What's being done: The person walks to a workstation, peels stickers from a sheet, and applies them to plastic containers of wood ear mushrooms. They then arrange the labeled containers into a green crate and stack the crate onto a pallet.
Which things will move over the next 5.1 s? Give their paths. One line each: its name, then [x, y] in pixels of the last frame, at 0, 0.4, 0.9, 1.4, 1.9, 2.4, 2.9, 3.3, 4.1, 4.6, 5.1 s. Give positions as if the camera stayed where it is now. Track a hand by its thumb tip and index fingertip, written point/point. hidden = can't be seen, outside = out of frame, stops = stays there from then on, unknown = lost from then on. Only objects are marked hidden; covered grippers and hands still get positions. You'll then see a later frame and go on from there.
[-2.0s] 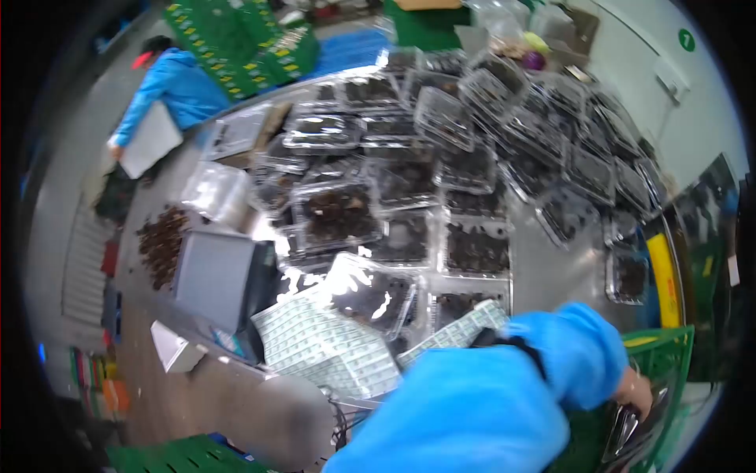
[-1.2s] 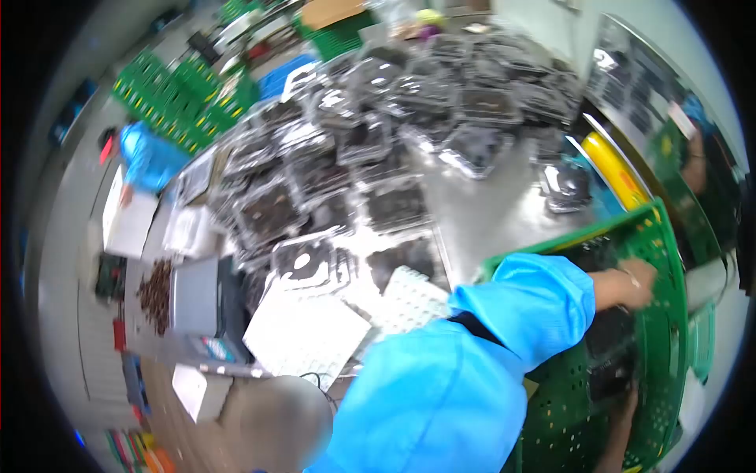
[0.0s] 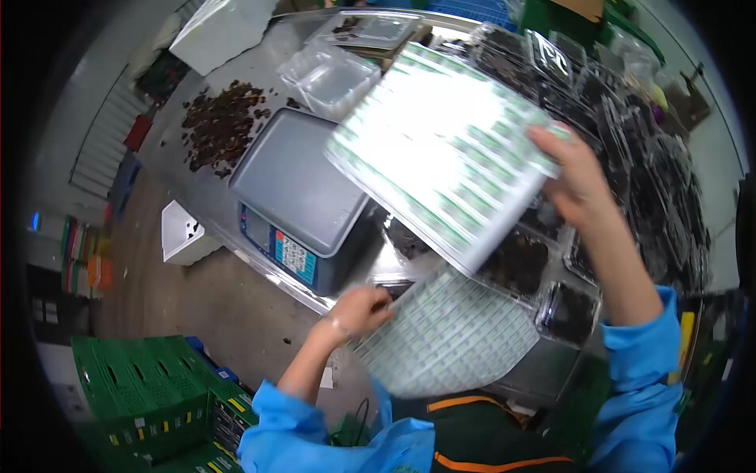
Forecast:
shorter green sticker sheet: [443, 154] [381, 150] stops
longer green sticker sheet: [449, 337] [250, 156] [304, 152] stops
clear mushroom container: hidden [411, 301] [434, 306] [466, 330] [607, 372] [601, 452] [614, 395] stops
clear mushroom container: hidden [489, 336] [489, 336] [520, 357] [613, 429] outside [542, 468] hidden hidden [556, 470] [556, 470]
clear mushroom container: [517, 263] [517, 263] [530, 254] [601, 306] [654, 354] outside [588, 435] stops
clear mushroom container: [567, 313] [567, 313] [567, 313] [567, 313] hidden hidden hidden [567, 337] [574, 357] [530, 395] [612, 462]
clear mushroom container: [508, 166] [508, 166] [508, 166] [508, 166] [508, 166] [508, 166] [508, 166] [508, 166] [592, 245] [550, 342] [685, 399]
left hand: [388, 315]/[381, 306] [186, 207]/[188, 205] [423, 310]/[416, 271] [457, 318]/[444, 296] [626, 368]/[614, 341] [618, 457]/[609, 451] [674, 398]/[679, 391] [583, 324]/[593, 290] [603, 227]/[594, 209] [554, 327]/[547, 336] [694, 399]/[682, 409]
right hand: [538, 130]/[533, 125] [571, 146]/[575, 139] [549, 293]/[548, 294] [554, 348]/[562, 330] [637, 437]/[637, 413] outside outside [674, 336]/[676, 321] [615, 356]/[619, 345] [574, 394]/[565, 393] outside

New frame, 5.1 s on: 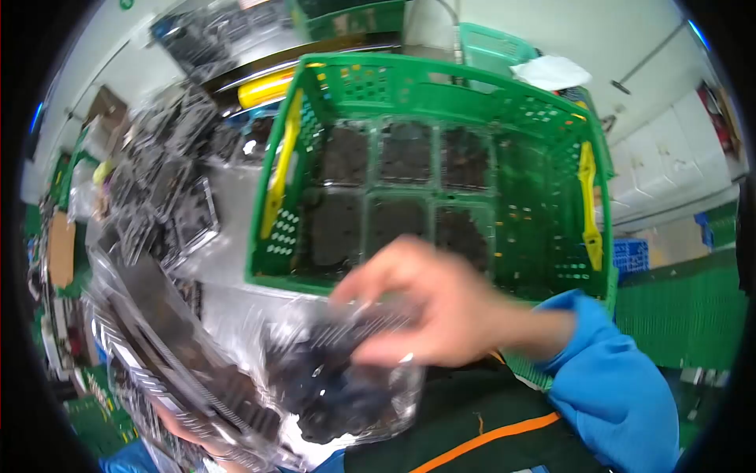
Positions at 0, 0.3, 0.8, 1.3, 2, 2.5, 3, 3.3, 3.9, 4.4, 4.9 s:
shorter green sticker sheet: outside outside outside outside [222, 472] outside [308, 392] [349, 400] [393, 423] [363, 344] [350, 410]
clear mushroom container: [343, 369] [547, 174] hidden hidden hidden hidden hidden hidden hidden [531, 174] [531, 174]
clear mushroom container: [177, 361] [506, 226] hidden hidden hidden hidden hidden hidden [528, 246] stops
left hand: [160, 387]/[187, 347] [496, 200]/[481, 214] [504, 249]/[500, 255] outside outside outside [230, 414]/[250, 403] [233, 410]/[245, 409] [254, 418]/[267, 438] [263, 391]/[252, 376] [275, 463]/[268, 453]
right hand: [380, 345]/[373, 294] [558, 140]/[553, 129] [520, 225]/[514, 219] [294, 422]/[297, 420] outside outside [262, 415]/[244, 418] [291, 219]/[295, 211] [440, 209]/[429, 191] [375, 353]/[336, 315] [318, 428]/[294, 412]

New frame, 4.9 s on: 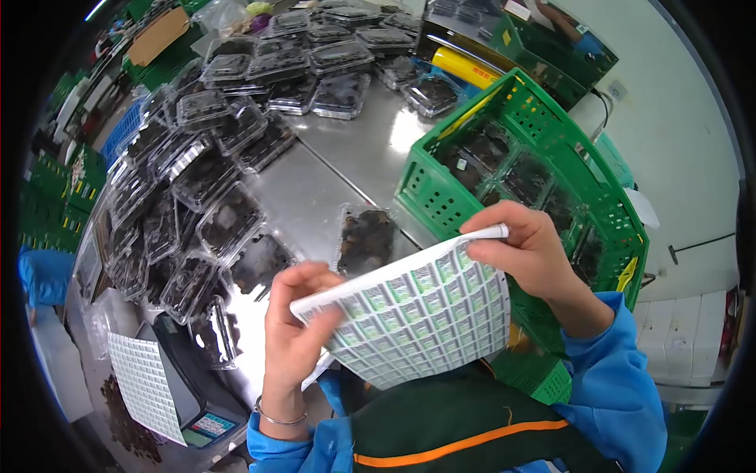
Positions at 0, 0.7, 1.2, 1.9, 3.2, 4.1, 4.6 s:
shorter green sticker sheet: [411, 310] [381, 335] [421, 311] [454, 302] [347, 297] [286, 384] [313, 321]
left hand: [331, 300]/[326, 287] [258, 323]/[265, 325] [320, 287]/[319, 290] [427, 227]/[415, 241] [265, 248]/[258, 255] [222, 344]/[222, 347] [169, 289]/[154, 284]
right hand: [478, 256]/[463, 232] [437, 287]/[435, 290] [492, 226]/[496, 227] [485, 219]/[490, 198] [582, 212]/[582, 205] [502, 132]/[496, 114] [380, 252]/[389, 254]

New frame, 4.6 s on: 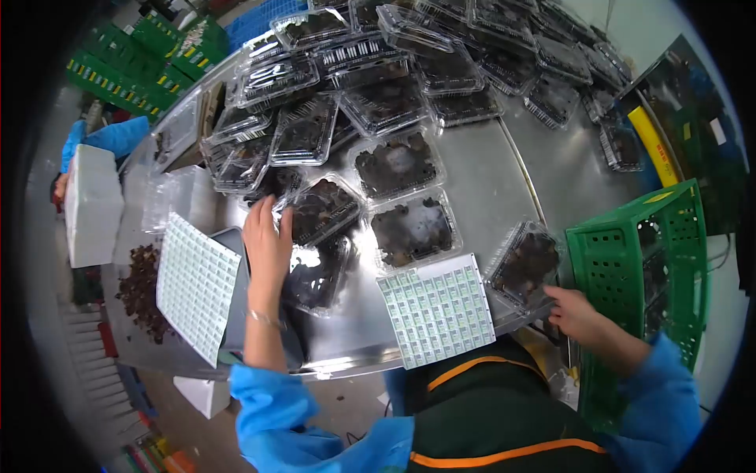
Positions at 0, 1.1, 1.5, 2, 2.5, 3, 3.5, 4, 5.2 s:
clear mushroom container: [319, 213] [421, 178] [430, 157] [690, 237] [673, 254] [694, 264] [671, 231] [584, 282] [578, 358]
clear mushroom container: [523, 266] [510, 168] [495, 172] [702, 294] [681, 345] hidden hidden hidden hidden
clear mushroom container: [396, 166] hidden hidden hidden [665, 301] hidden hidden hidden hidden
left hand: [296, 218]/[275, 203] [399, 168]/[389, 167] [411, 151]/[423, 154] [707, 233]/[700, 225] [690, 246]/[682, 240] [719, 245]/[708, 242] [690, 319]/[690, 244] [598, 306]/[623, 286] [541, 333]/[571, 344]
right hand: [548, 288]/[546, 290] [533, 175]/[525, 176] [518, 165]/[506, 162] [713, 304]/[704, 288] [688, 353]/[682, 346] [716, 283]/[708, 267] [702, 331]/[730, 238] [674, 298]/[661, 265] [625, 374]/[625, 368]

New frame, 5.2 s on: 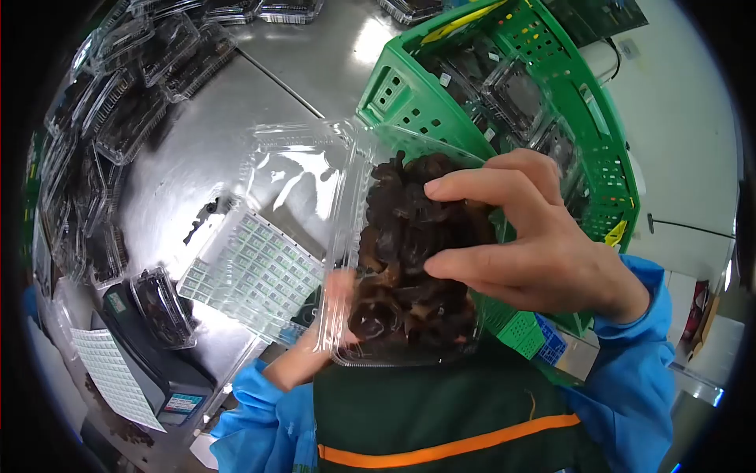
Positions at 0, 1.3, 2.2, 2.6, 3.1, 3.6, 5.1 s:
clear mushroom container: [413, 260] hidden [449, 137] [460, 142] [635, 172] [579, 153] hidden
clear mushroom container: hidden hidden hidden [556, 152] [556, 152] [542, 101] hidden
clear mushroom container: hidden hidden hidden [518, 97] [518, 97] [495, 56] hidden
right hand: [479, 270]/[458, 267] [531, 288]/[521, 272] [554, 142]/[542, 125] [567, 176]/[556, 162] [650, 191]/[636, 177] [605, 160]/[593, 156] [671, 160]/[662, 136]

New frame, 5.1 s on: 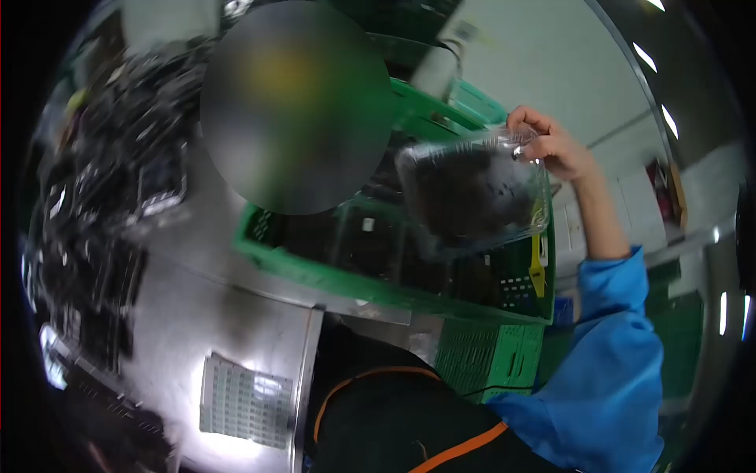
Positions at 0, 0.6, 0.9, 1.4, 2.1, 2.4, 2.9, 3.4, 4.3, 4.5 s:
clear mushroom container: [475, 195] [462, 194] hidden hidden hidden hidden hidden [489, 215] [489, 215] hidden
clear mushroom container: hidden hidden hidden [72, 263] [113, 260] [133, 273] [218, 181] [378, 222] [313, 222] [313, 222]
clear mushroom container: hidden hidden hidden [100, 281] [97, 273] [103, 261] [254, 241] [542, 211] [452, 260] hidden
clear mushroom container: hidden hidden hidden hidden hidden [127, 314] [238, 289] [469, 228] [402, 243] hidden
left hand: [101, 424]/[89, 412] [308, 194]/[315, 175] [248, 213]/[246, 188] [57, 274]/[59, 292] [92, 259]/[100, 267] [110, 277]/[122, 283] [144, 196]/[182, 186] [380, 209]/[365, 217] outside [287, 465]/outside
right hand: [526, 152]/[508, 132] [465, 224]/[449, 190] [339, 150]/[309, 112] [99, 258]/[116, 244] [161, 264]/[159, 267] [159, 255]/[158, 259] [447, 164]/[415, 176] [540, 274]/[524, 274] [514, 206]/[523, 204] [496, 223]/[501, 222]

